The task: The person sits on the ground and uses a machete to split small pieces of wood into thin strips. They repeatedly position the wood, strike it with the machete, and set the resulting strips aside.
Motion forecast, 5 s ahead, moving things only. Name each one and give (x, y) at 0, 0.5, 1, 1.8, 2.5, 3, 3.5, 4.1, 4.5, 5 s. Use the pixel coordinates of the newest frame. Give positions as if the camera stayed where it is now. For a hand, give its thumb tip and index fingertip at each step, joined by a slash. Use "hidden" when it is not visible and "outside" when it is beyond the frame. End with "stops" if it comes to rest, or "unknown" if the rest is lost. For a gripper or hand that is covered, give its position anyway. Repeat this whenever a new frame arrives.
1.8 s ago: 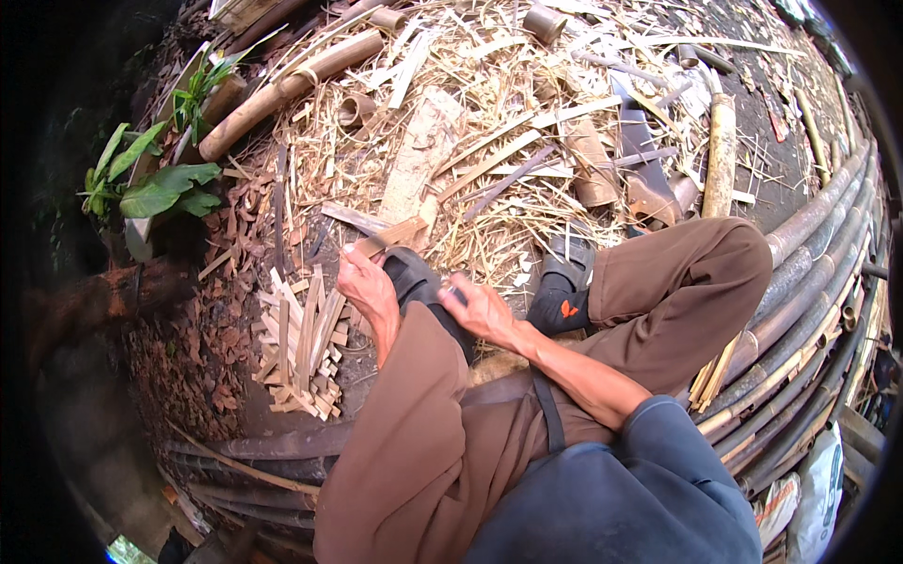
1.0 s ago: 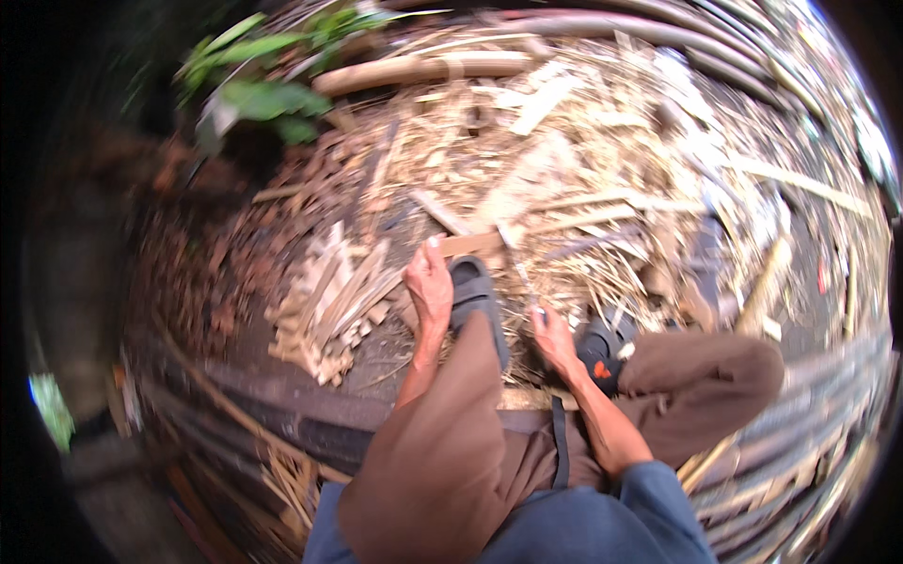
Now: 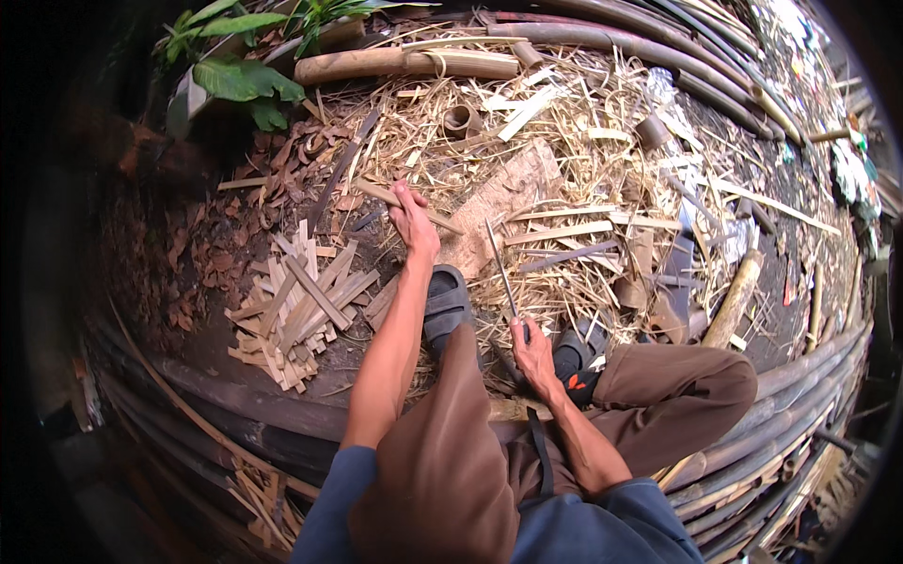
machete with black handle: (504, 278) (427, 261) (483, 261) (518, 210) (502, 227) (501, 228) (496, 213) (491, 207) (477, 216) (465, 218)
flat bamboo slat with pale face: (408, 206) (430, 234) (433, 220) (467, 229) (493, 246) (494, 248) (494, 246) (495, 250) (473, 257) (483, 240)
left hand: (406, 183)/(405, 182) (390, 224)/(403, 229) (392, 221)/(387, 208) (452, 230)/(480, 225) (485, 235)/(494, 240) (485, 235)/(493, 240) (483, 235)/(501, 244) (485, 239)/(501, 242) (416, 261)/(420, 244) (474, 255)/(447, 228)
right hand: (514, 321)/(519, 332) (457, 317)/(464, 317) (495, 300)/(496, 315) (521, 282)/(525, 247) (524, 269)/(512, 292) (524, 269)/(512, 296) (512, 279)/(505, 251) (512, 287)/(506, 259) (498, 280)/(503, 252) (488, 267)/(497, 247)

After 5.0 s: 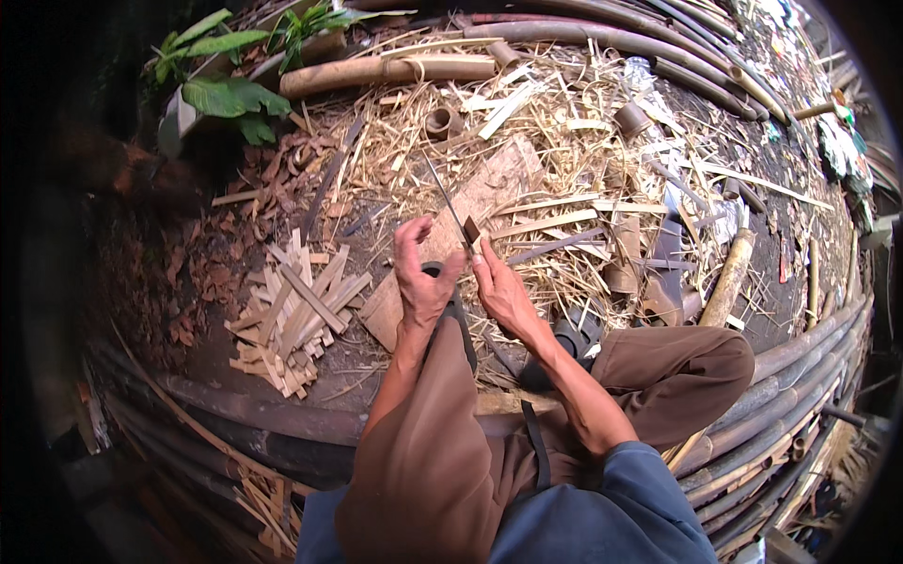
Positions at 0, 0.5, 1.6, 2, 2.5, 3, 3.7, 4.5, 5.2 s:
machete with black handle: (453, 213) (471, 200) (454, 236) (455, 249) (457, 262) (479, 244) (497, 263) (470, 270) (485, 250)
flat bamboo slat with pale face: (471, 233) (487, 223) (468, 241) (463, 236) (479, 230) (321, 179) (415, 230) (421, 251) (424, 261)
left hand: (461, 247)/(434, 222) (422, 247)/(408, 226) (470, 258)/(437, 207) (493, 249)/(465, 192) (499, 223)/(495, 216) (299, 160)/(296, 155) (371, 229)/(365, 216) (405, 244)/(420, 252) (395, 247)/(403, 239)
right hand: (477, 259)/(486, 241) (484, 273)/(486, 266) (472, 281)/(479, 284) (471, 280)/(474, 285) (468, 288)/(470, 294) (485, 287)/(483, 299) (501, 297)/(502, 307) (481, 309)/(488, 315) (478, 283)/(495, 254)

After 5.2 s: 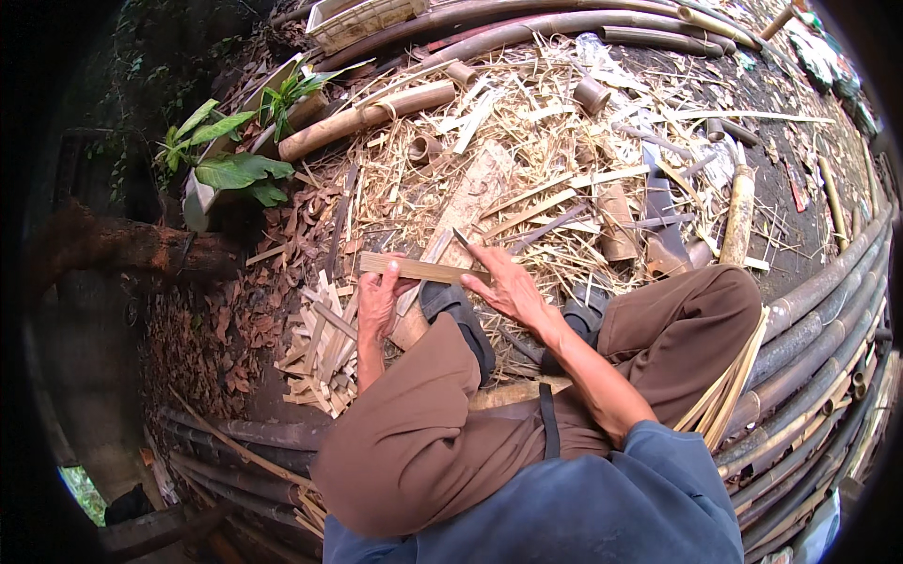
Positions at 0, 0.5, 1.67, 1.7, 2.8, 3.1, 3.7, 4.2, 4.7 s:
machete with black handle: (470, 248) (494, 263) (413, 276) (409, 283) (513, 269) (513, 280) (492, 249) (440, 278) (484, 234)
flat bamboo slat with pale face: (419, 269) (445, 277) (390, 243) (393, 243) (324, 339) stops
flat tan bamboo slat: (433, 252) (433, 252) (433, 252) (433, 252) (433, 252) (433, 274) (417, 229) (432, 252) (435, 240)
left hand: (393, 263)/(401, 256) (437, 269)/(440, 261) (407, 297)/(404, 280) (409, 300)/(406, 282) (418, 275)/(403, 261) (446, 252)/(435, 242) (400, 221)/(393, 209) (399, 251)/(418, 258) (434, 237)/(427, 218)
right hand: (469, 278)/(482, 250) (474, 293)/(488, 310) (478, 297)/(459, 276) (477, 300)/(460, 281) (533, 314)/(535, 298) (526, 325)/(532, 301) (507, 301)/(514, 279) (472, 311)/(475, 301) (500, 292)/(503, 265)

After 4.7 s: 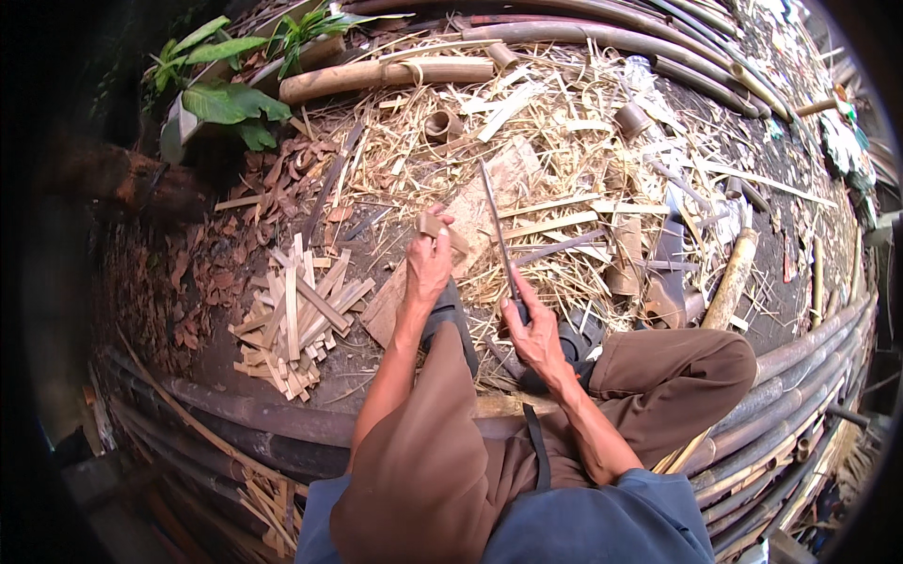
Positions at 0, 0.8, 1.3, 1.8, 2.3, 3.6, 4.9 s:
machete with black handle: (501, 240) (480, 225) (480, 224) (476, 207) (468, 196) (454, 216) (442, 254)
flat tan bamboo slat: (443, 233) (478, 250) (479, 251) (483, 248) (483, 245) (476, 237) (455, 247)
left hand: (445, 231)/(440, 206) (487, 259)/(483, 239) (485, 261)/(483, 235) (487, 258)/(481, 234) (483, 257)/(482, 235) (401, 287)/(402, 281) (381, 280)/(388, 298)
right hand: (506, 307)/(513, 277) (505, 267)/(489, 287) (505, 266)/(492, 289) (500, 271)/(492, 249) (498, 275)/(490, 252) (476, 267)/(484, 244) (461, 293)/(473, 298)

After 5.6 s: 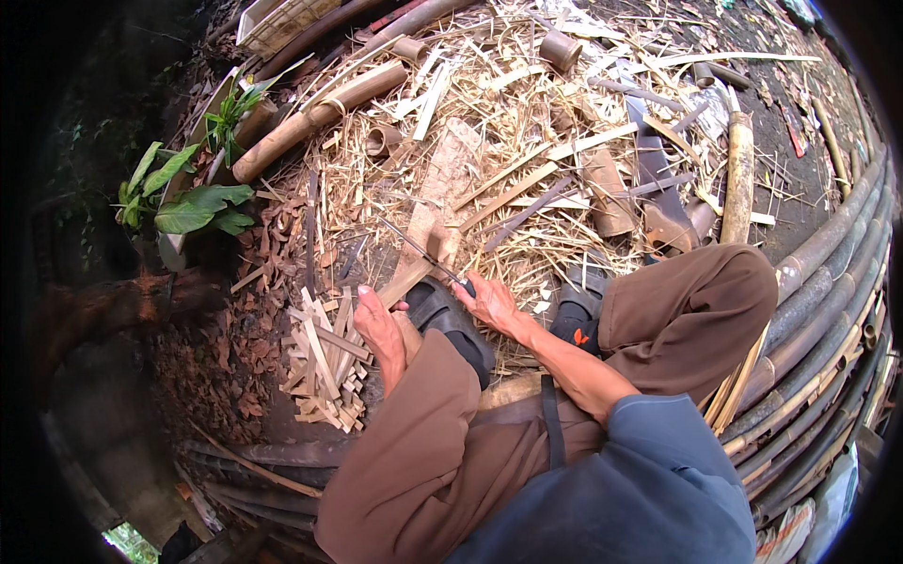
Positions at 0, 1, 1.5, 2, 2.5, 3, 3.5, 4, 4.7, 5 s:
machete with black handle: (427, 257) (454, 262) (440, 214) (434, 233) (428, 240) (428, 242) (412, 227) (408, 212) (403, 224) (399, 214)
flat tan bamboo slat: (405, 282) (396, 257) (409, 241) (458, 240) (466, 241) (466, 241) (464, 237) (468, 226) (449, 242) (459, 240)
left hand: (363, 282)/(394, 289) (341, 259)/(368, 253) (395, 248)/(386, 229) (455, 255)/(442, 249) (461, 260)/(441, 229) (459, 262)/(440, 232) (458, 259)/(447, 237) (453, 253)/(442, 237) (402, 316)/(389, 300) (407, 338)/(403, 327)
right hand: (455, 288)/(470, 284) (482, 296)/(493, 295) (474, 275)/(479, 254) (465, 269)/(454, 272) (464, 274)/(458, 292) (460, 277)/(450, 287) (454, 283)/(448, 259) (451, 279)/(442, 250) (444, 271)/(438, 241) (439, 274)/(436, 244)

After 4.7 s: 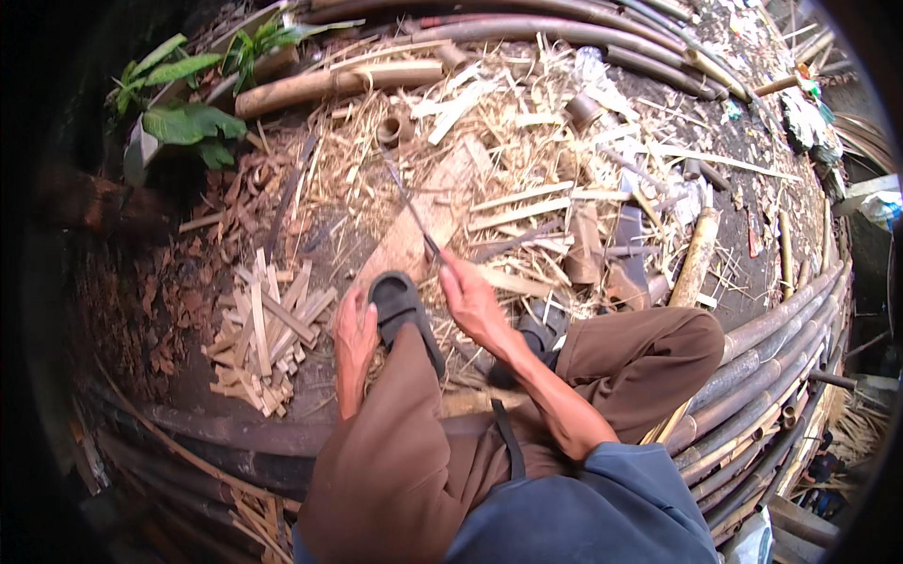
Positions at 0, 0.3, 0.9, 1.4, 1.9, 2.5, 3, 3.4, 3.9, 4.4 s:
machete with black handle: (416, 216) (415, 205) (433, 202) (428, 249) (419, 250) (408, 244) (420, 252) (413, 244) (459, 251) (440, 274)
flat tan bamboo slat: (432, 250) (441, 251) (451, 243) (436, 267) (421, 260) (406, 290) (486, 271) (501, 276) (353, 205) (369, 246)
left hand: (372, 307)/(361, 288) (368, 331)/(365, 320) (379, 334)/(376, 325) (374, 333)/(372, 325) (413, 305)/(376, 256) (437, 288)/(433, 256) (370, 214)/(329, 204) (466, 269)/(469, 260) (373, 214)/(356, 200) (340, 240)/(350, 234)
right hand: (443, 272)/(442, 243) (437, 273)/(436, 245) (444, 287)/(455, 265) (442, 304)/(451, 284) (439, 301)/(446, 288) (431, 299)/(441, 282) (440, 299)/(449, 290) (434, 306)/(441, 296) (467, 304)/(475, 302) (447, 312)/(461, 307)

